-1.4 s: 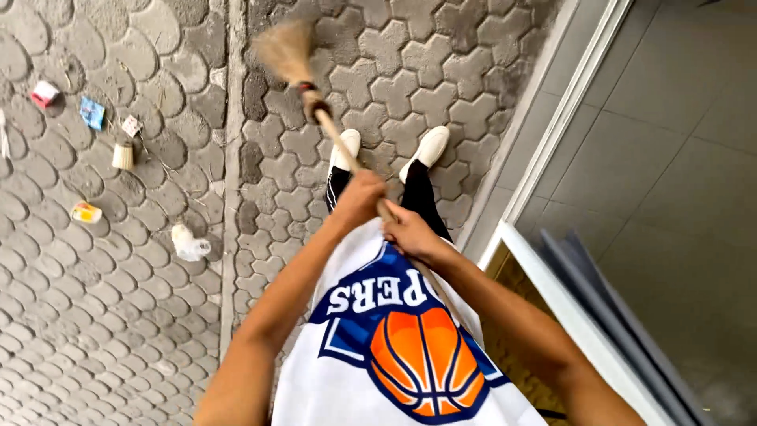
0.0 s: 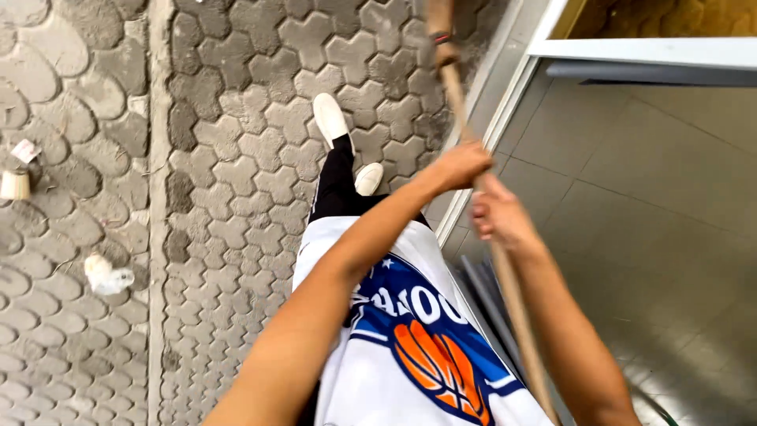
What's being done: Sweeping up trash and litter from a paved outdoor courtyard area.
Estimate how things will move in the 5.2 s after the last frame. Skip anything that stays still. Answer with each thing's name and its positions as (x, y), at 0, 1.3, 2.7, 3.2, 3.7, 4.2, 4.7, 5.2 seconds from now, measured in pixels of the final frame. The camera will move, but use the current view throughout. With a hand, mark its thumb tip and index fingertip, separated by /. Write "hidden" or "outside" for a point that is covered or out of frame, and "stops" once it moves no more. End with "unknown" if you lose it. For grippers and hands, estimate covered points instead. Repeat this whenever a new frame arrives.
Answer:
straw broom with wooden handle: (464, 128) (582, 94) (318, 167) (351, 75) outside (274, 67) outside outside
left hand: (476, 177)/(480, 172) (594, 148)/(596, 142) (385, 166)/(376, 174) (415, 98)/(411, 96) outside (340, 57)/(334, 69) outside outside
right hand: (479, 195)/(484, 179) (624, 180)/(618, 148) (406, 207)/(387, 174) (409, 139)/(403, 108) (423, 21)/outside (349, 69)/(329, 51) outside outside

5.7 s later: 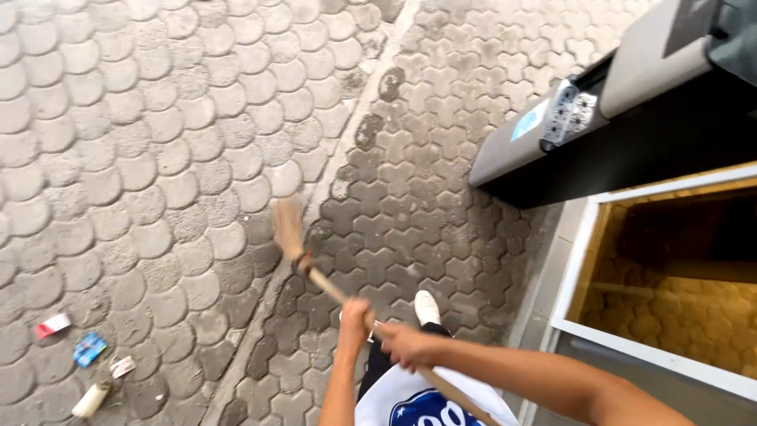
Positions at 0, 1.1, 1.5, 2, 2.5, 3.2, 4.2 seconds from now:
straw broom with wooden handle: (338, 296) (260, 267) (308, 146) (237, 202) (250, 185) (207, 139) (156, 176)
left hand: (373, 313)/(371, 309) (309, 262)/(304, 271) (351, 161)/(348, 163) (292, 198)/(290, 201) (305, 186)/(302, 183) (268, 147)/(266, 148) (219, 170)/(217, 169)
right hand: (379, 333)/(382, 346) (327, 271)/(314, 261) (361, 168)/(353, 162) (305, 187)/(291, 181) (279, 179)/(280, 186) (228, 153)/(227, 143) (185, 156)/(186, 160)

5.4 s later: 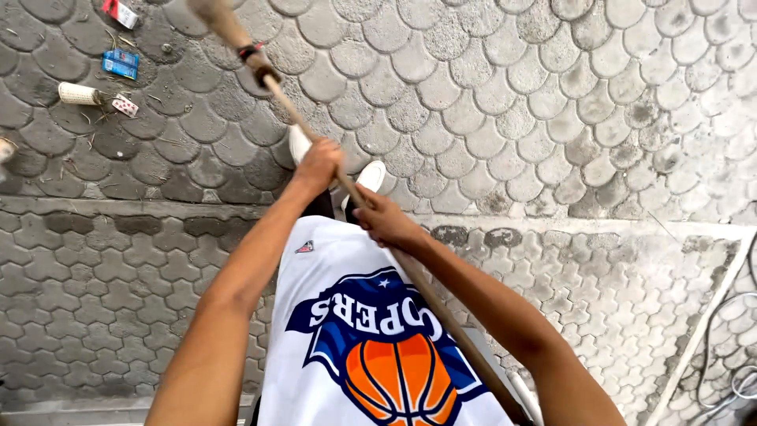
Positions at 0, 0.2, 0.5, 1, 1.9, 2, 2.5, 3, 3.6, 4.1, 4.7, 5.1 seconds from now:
straw broom with wooden handle: (307, 131) (391, 117) (354, 95) (344, 23) outside outside outside outside (292, 105) (423, 137) outside (307, 43)
left hand: (344, 167)/(343, 160) (412, 160)/(413, 159) (388, 143)/(391, 136) (379, 89)/(377, 85) (410, 32)/(411, 21) (401, 18)/(403, 8) outside outside (292, 104)/(297, 86) (412, 122)/(414, 110) outside (325, 37)/(331, 22)
right hand: (358, 208)/(353, 179) (408, 211)/(414, 177) (384, 144)/(366, 166) (342, 98)/(361, 72) (365, 5)/outside outside outside outside outside/(357, 0) (442, 76)/(440, 69) outside outside

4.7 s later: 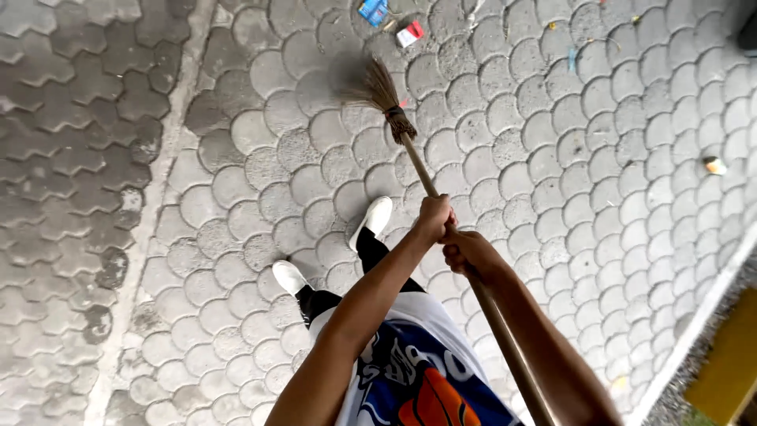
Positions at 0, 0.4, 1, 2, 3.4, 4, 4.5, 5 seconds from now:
straw broom with wooden handle: (429, 187) (294, 235) (451, 124) outside outside outside (228, 3) outside
left hand: (443, 199)/(448, 211) (311, 236)/(322, 243) (460, 134)/(467, 151) outside/(417, 4) outside outside (235, 2)/outside outside
right hand: (441, 241)/(447, 246) (340, 270)/(351, 271) (468, 179)/(467, 185) outside outside outside outside outside

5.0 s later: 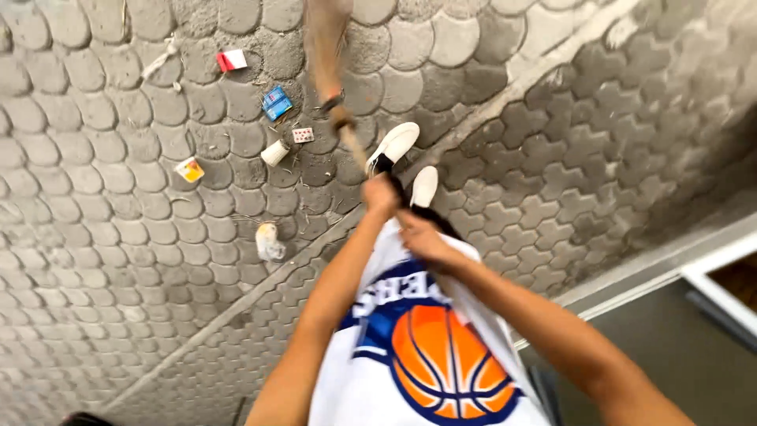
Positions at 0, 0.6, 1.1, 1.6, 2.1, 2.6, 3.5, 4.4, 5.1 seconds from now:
straw broom with wooden handle: (362, 163) (469, 179) (388, 235) (313, 276) (293, 233) (263, 222) (236, 245) (263, 159) (203, 157)
white paper cup: (274, 153) (274, 153) (194, 348) (176, 302) stops
playing card: (303, 135) (303, 135) (303, 135) (268, 212) (275, 150) stops
left hand: (389, 178)/(396, 180) (483, 174)/(482, 174) (405, 227)/(409, 228) (339, 260)/(341, 266) (319, 201)/(331, 212) (292, 207)/(305, 210) (269, 219)/(278, 219) (304, 135)/(308, 140) (249, 143)/(260, 148)
right hand: (408, 231)/(404, 209) (488, 268)/(490, 240) (431, 317)/(430, 283) (341, 327)/(341, 329) (307, 343)/(312, 306) (309, 307)/(311, 275) (284, 343)/(285, 308) (307, 278)/(314, 236) (258, 233)/(260, 201)

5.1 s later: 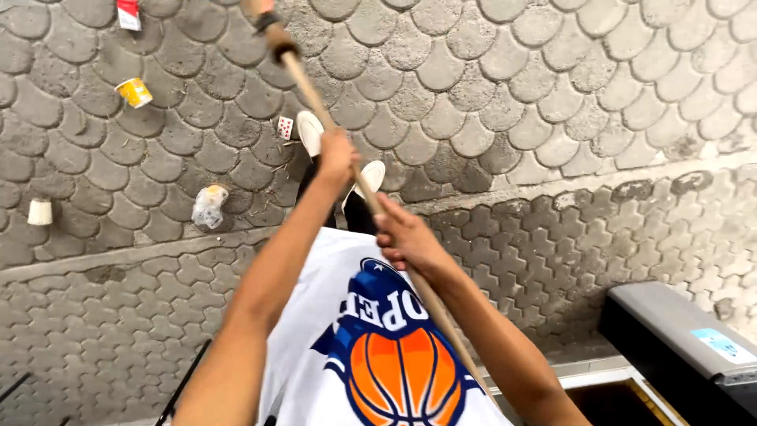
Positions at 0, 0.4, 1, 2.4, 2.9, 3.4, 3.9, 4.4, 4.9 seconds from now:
straw broom with wooden handle: (325, 121) (385, 114) (443, 36) outside outside outside outside outside outside
left hand: (342, 128)/(346, 137) (405, 130)/(411, 138) (463, 58)/(457, 64) (270, 3)/(279, 16) (452, 5)/(449, 7) outside outside outside outside
right hand: (381, 217)/(382, 190) (405, 196)/(407, 178) (435, 136)/(447, 117) (295, 6)/(290, 2) outside outside outside outside outside

